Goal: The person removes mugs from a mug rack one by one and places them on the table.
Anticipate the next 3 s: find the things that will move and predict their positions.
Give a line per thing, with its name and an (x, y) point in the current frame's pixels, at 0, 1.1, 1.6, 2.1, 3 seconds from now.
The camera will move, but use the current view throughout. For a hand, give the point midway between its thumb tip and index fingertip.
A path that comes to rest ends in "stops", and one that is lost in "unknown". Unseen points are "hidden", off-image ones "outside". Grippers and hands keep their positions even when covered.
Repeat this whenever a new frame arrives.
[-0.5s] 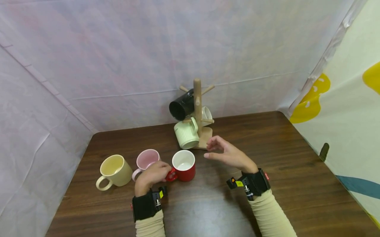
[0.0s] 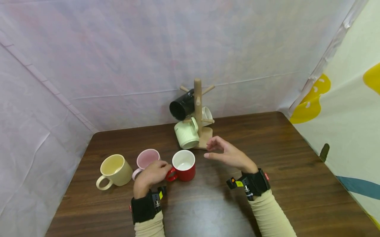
left hand: (170, 169) (169, 147) (172, 123) (175, 109) (179, 103)
right hand: (205, 150) (206, 156) (210, 155) (212, 154) (214, 153)

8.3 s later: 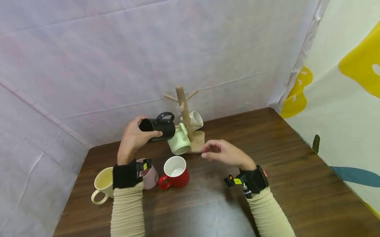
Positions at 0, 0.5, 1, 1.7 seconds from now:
black mug: (159, 129) (171, 134) (182, 138) (194, 144)
left hand: (154, 126) (167, 131) (179, 137) (191, 144)
right hand: (201, 155) (204, 150) (207, 143) (210, 139)

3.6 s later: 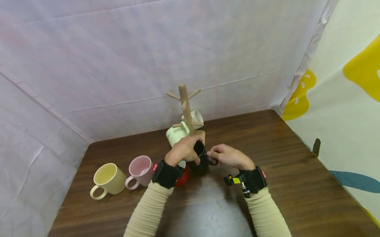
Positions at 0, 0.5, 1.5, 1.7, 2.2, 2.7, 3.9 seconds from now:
left hand: (199, 152) (198, 148) (181, 140) (177, 141) (173, 144) (171, 145) (168, 141)
right hand: (208, 157) (208, 157) (209, 157) (209, 157) (210, 157) (210, 159) (214, 162)

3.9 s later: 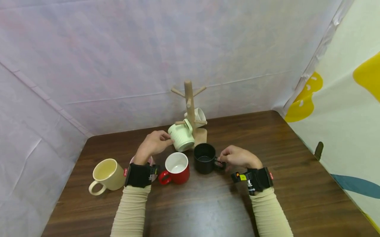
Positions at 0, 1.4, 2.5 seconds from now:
left hand: (171, 139) (171, 133) (176, 131)
right hand: (217, 162) (216, 153) (215, 155)

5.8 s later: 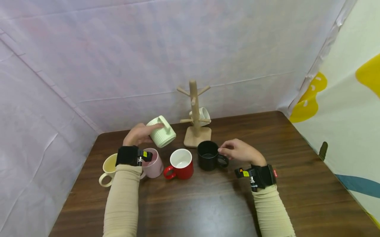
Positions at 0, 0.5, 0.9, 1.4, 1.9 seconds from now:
pale green ribbed mug: (161, 132) (160, 133) (161, 134) (164, 137) (168, 139)

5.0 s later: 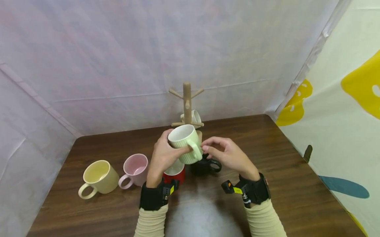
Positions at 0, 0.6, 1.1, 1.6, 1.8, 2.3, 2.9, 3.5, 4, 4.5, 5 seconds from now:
pale green ribbed mug: (186, 144) (189, 143) (191, 143) (193, 143) (195, 142) (201, 141) (210, 138) (220, 137) (230, 136) (237, 137) (240, 139)
left hand: (182, 138) (186, 137) (187, 138) (190, 138) (193, 137) (196, 137) (199, 140) (200, 143) (200, 143) (197, 143) (196, 143)
right hand: (201, 147) (198, 150) (198, 152) (200, 151) (203, 151) (210, 149) (220, 146) (230, 145) (238, 144) (245, 144) (248, 147)

